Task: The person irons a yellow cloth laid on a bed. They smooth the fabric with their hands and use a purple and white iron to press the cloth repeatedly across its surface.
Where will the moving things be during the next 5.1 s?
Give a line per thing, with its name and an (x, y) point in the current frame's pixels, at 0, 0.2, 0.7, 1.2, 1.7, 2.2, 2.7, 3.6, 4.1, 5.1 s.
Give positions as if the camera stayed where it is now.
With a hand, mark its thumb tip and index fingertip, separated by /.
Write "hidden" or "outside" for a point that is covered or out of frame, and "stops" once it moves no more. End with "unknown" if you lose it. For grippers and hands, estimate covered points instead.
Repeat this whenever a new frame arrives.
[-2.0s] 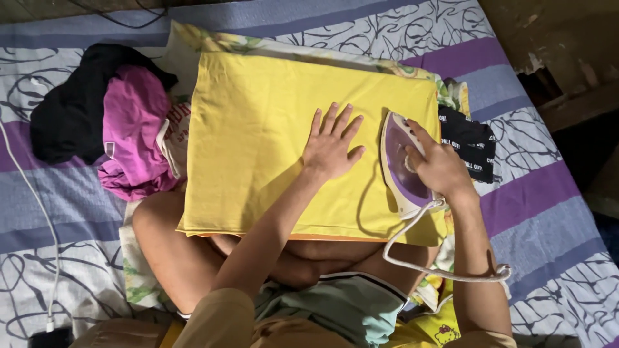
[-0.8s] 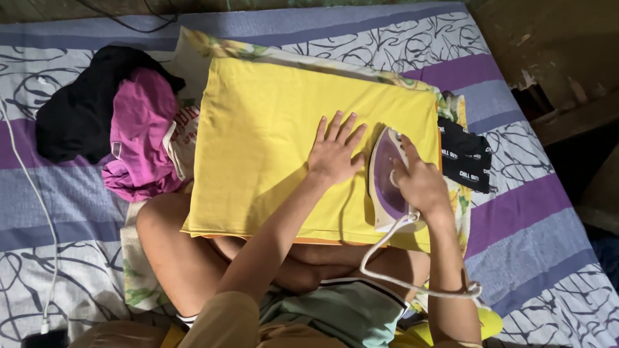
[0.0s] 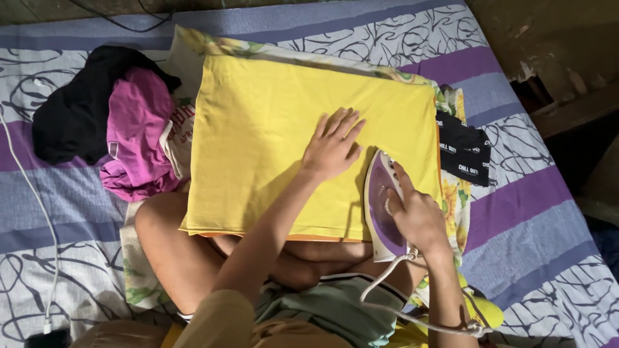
purple and white iron: (387, 207) (388, 208) (380, 206) (364, 210) (374, 170) (380, 152) (379, 177) (363, 204) (370, 168) (378, 145)
left hand: (360, 151)/(362, 123) (347, 170)/(349, 144) (325, 188)/(319, 156) (326, 188)/(317, 155) (335, 198)/(318, 153) (333, 197)/(319, 155) (332, 193)/(316, 155) (331, 206)/(310, 159) stops
right hand: (387, 195)/(390, 168) (385, 196)/(389, 167) (378, 197)/(382, 167) (363, 201)/(361, 171) (371, 157)/(373, 130) (375, 133)/(380, 108) (375, 159)/(377, 132) (361, 193)/(357, 163) (368, 157)/(367, 130) (373, 126)/(377, 101)

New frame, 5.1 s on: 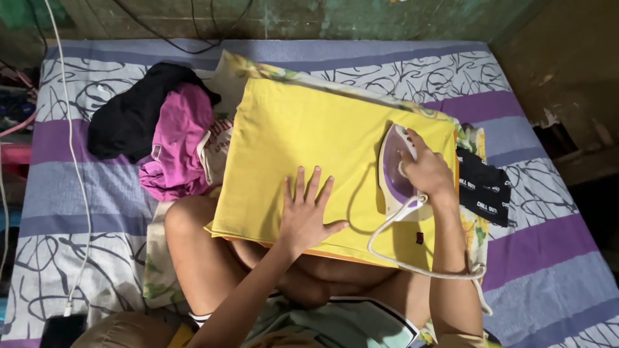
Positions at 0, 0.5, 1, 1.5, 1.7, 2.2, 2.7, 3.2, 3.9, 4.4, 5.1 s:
purple and white iron: (400, 172) (395, 194) (387, 213) (380, 227) (381, 218) (389, 177) (395, 149) (395, 156) (384, 178) (378, 198) (370, 230)
left hand: (348, 225)/(332, 179) (349, 226)/(331, 180) (348, 227)/(332, 181) (348, 226)/(332, 181) (348, 226)/(332, 180) (347, 227)/(333, 180) (349, 227)/(334, 179) (327, 206)/(315, 170) stops
right hand: (397, 153)/(402, 132) (391, 177)/(395, 153) (386, 200)/(389, 174) (379, 219)/(378, 190) (380, 208)/(379, 180) (385, 167)/(386, 144) (387, 131)/(390, 112) (392, 133)/(397, 113) (380, 164)/(381, 140) (375, 188)/(372, 162) (368, 225)/(362, 196)

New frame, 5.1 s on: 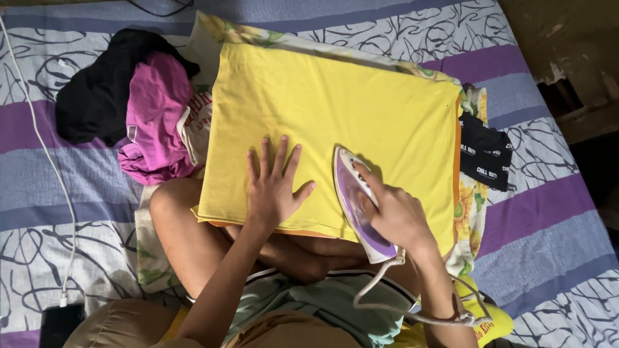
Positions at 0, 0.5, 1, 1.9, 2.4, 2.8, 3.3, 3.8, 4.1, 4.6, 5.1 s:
purple and white iron: (365, 205) (366, 196) (368, 159) (370, 108) (371, 111) (373, 130) (382, 136) (395, 140) (397, 144) (386, 173) (376, 209)
left hand: (315, 183)/(300, 146) (320, 189)/(301, 144) (321, 191)/(301, 144) (320, 189)/(301, 143) (318, 189)/(299, 143) (319, 190)/(300, 146) (329, 195)/(309, 151) (340, 199)/(319, 156) (293, 176)/(269, 145) (296, 151)/(278, 117) (293, 148)/(276, 113)
right hand: (362, 200)/(355, 169) (360, 188)/(354, 157) (359, 145)/(358, 116) (359, 85)/(364, 59) (361, 89)/(364, 64) (362, 107)/(365, 82) (378, 111)/(380, 87) (397, 118)/(399, 93) (396, 123)/(398, 99) (386, 161)/(378, 133) (377, 207)/(361, 176)

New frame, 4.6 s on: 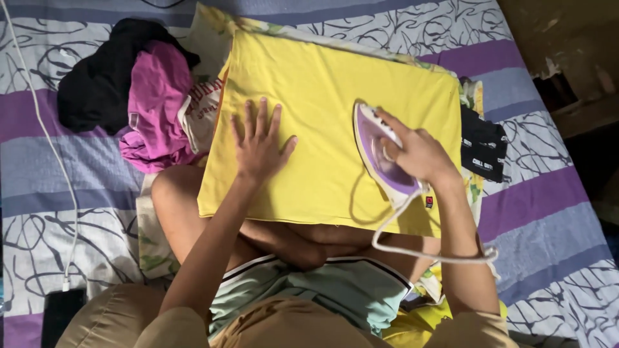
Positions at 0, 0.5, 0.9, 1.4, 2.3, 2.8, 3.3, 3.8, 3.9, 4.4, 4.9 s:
purple and white iron: (384, 157) (374, 191) (367, 198) (360, 197) (358, 131) (362, 109) (364, 106) (365, 100) (365, 101) (364, 121) (362, 137)
left hand: (295, 139)/(279, 105) (293, 135)/(277, 101) (298, 150)/(287, 120) (304, 157)/(292, 126) (322, 175)/(296, 126) (320, 176)/(296, 127) (320, 177)/(296, 126) (320, 178)/(296, 130) (320, 176)/(296, 130) (318, 173)/(296, 131) (295, 163)/(276, 127)
right hand: (384, 144)/(376, 117) (375, 189)/(360, 160) (366, 198)/(347, 168) (359, 193)/(336, 163) (350, 115)/(349, 87) (358, 87)/(360, 65) (357, 86)/(359, 63) (355, 76)/(360, 54) (360, 75)/(365, 54) (357, 97)/(361, 72) (357, 119)/(358, 94)

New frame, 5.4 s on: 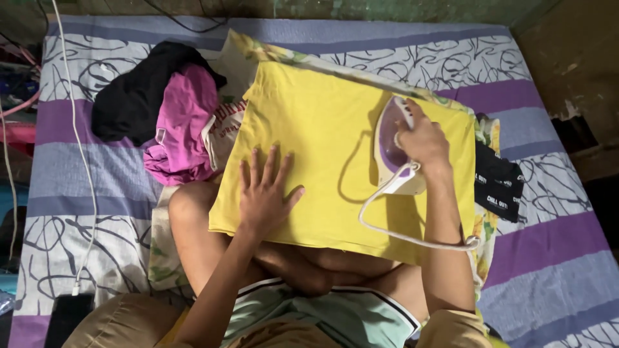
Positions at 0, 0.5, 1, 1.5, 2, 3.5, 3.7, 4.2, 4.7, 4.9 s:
purple and white iron: (398, 146) (399, 145) (386, 172) (372, 195) (361, 208) (369, 137) (370, 130) (370, 137) (369, 150) (369, 151)
right hand: (388, 125)/(395, 103) (397, 122)/(402, 102) (377, 156)/(378, 129) (367, 185)/(363, 155) (355, 200)/(348, 171) (363, 114)/(367, 92) (364, 107)/(369, 86) (365, 114)/(369, 93) (391, 111)/(383, 109) (408, 151)/(400, 147)

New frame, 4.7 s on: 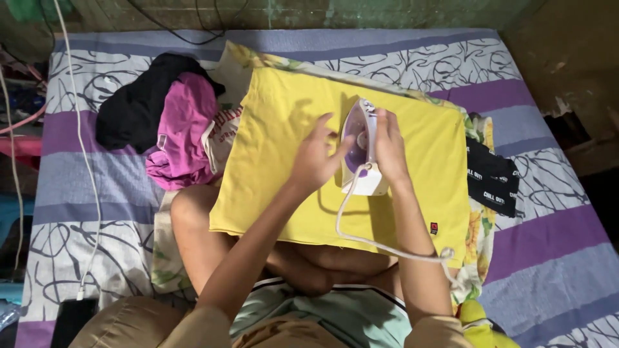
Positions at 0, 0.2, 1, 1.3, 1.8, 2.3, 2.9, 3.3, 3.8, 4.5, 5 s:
purple and white iron: (363, 148) (364, 150) (339, 143) (332, 156) (326, 180) (325, 202) (324, 197) (327, 169) (333, 124) (325, 143) (317, 165)
left hand: (350, 144)/(330, 116) (390, 141)/(365, 113) (359, 123)/(349, 93) (353, 137)/(346, 105) (347, 165)/(340, 130) (345, 192)/(338, 152) (344, 190)/(333, 153) (344, 156)/(331, 122) (348, 102)/(337, 73) (344, 121)/(335, 93) (337, 146)/(331, 115)
right hand: (382, 110)/(375, 109) (400, 148)/(393, 144) (390, 216)/(378, 179) (380, 200)/(369, 183) (380, 203)/(369, 184) (383, 205)/(369, 186) (387, 202)/(368, 188) (393, 201)/(371, 186) (394, 196)/(375, 181) (392, 198)/(371, 185) (392, 199)/(370, 187)

